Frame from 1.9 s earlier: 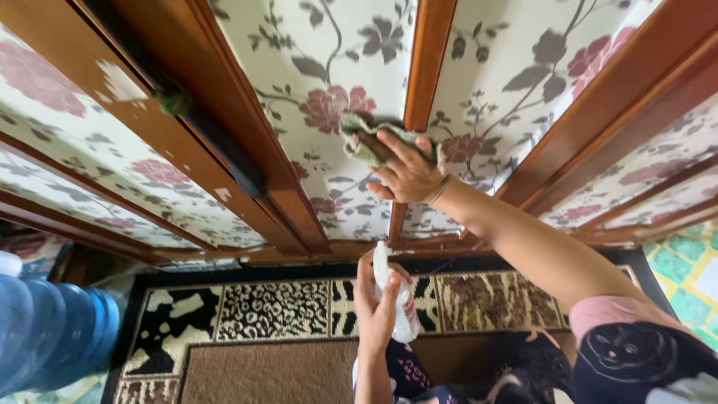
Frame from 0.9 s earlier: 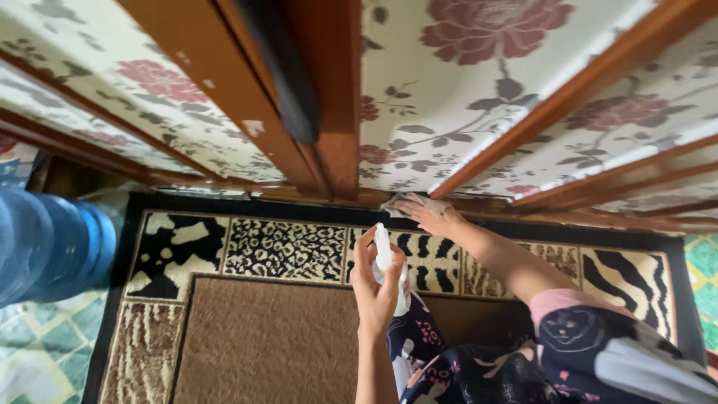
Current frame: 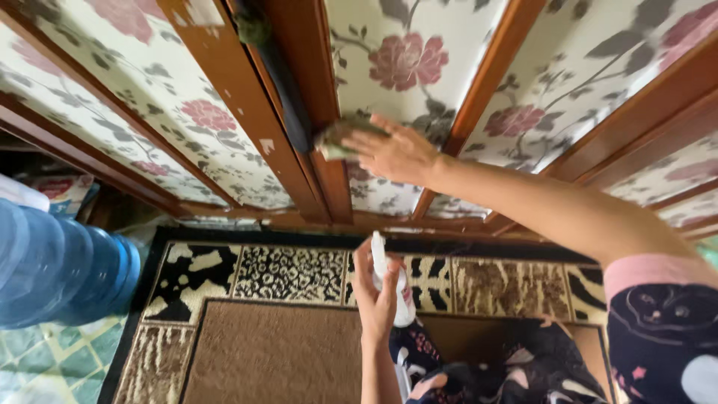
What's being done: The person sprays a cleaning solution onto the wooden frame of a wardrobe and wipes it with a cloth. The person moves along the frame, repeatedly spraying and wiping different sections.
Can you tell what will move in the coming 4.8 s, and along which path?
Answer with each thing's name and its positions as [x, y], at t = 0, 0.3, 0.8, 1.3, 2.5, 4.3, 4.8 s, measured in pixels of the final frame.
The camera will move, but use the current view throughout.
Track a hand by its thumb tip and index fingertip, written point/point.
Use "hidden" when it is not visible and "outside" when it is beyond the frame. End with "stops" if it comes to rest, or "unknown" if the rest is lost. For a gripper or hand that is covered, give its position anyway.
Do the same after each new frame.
green cleaning cloth: [353, 138] [330, 123] [356, 154] outside [572, 61] outside outside
clear spray bottle with white nozzle: [394, 286] [393, 294] [393, 294] [414, 288] [485, 144] [427, 150] [410, 162]
left hand: [393, 258]/[380, 236] [391, 267]/[378, 246] [392, 266]/[378, 244] [418, 256]/[406, 233] [519, 63]/[506, 63] [439, 88]/[431, 80] [416, 102]/[413, 99]
right hand: [356, 171]/[333, 132] [324, 165]/[308, 118] [385, 137]/[349, 131] outside [554, 96]/[581, 97] [505, 41]/outside outside

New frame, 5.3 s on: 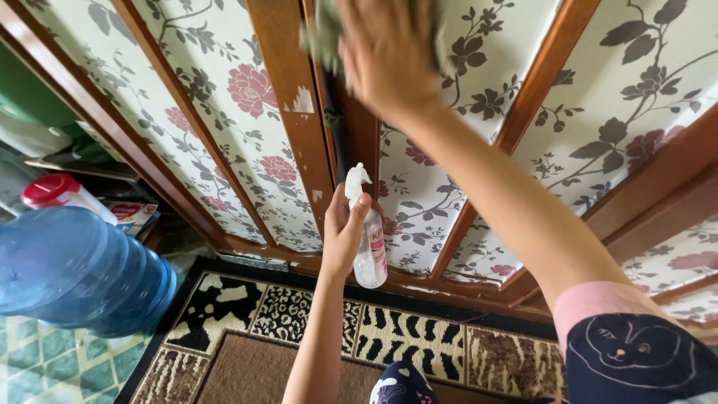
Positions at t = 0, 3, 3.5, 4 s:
clear spray bottle with white nozzle: [368, 233] [499, 242] [530, 231] [544, 234]
left hand: [366, 196]/[369, 186] [520, 205]/[509, 194] [555, 197]/[537, 184] [583, 205]/[558, 180]

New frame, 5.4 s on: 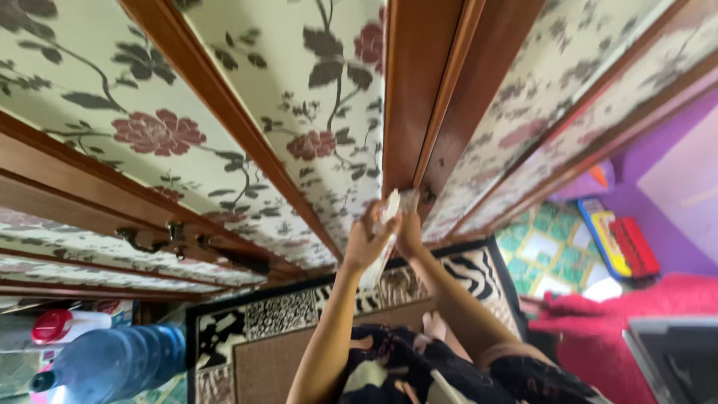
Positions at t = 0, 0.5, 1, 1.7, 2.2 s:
green cleaning cloth: [406, 203] [408, 148] [392, 191] [446, 153] [491, 207]
clear spray bottle with white nozzle: [380, 241] [370, 222] [369, 221] [389, 223] [476, 240]
left hand: [397, 214]/[386, 198] [384, 200]/[373, 176] [374, 195]/[369, 175] [398, 198]/[390, 175] [485, 217]/[469, 194]
right hand: [392, 211]/[389, 213] [389, 156]/[396, 161] [396, 197]/[395, 186] [454, 145]/[462, 128] [490, 222]/[493, 194]

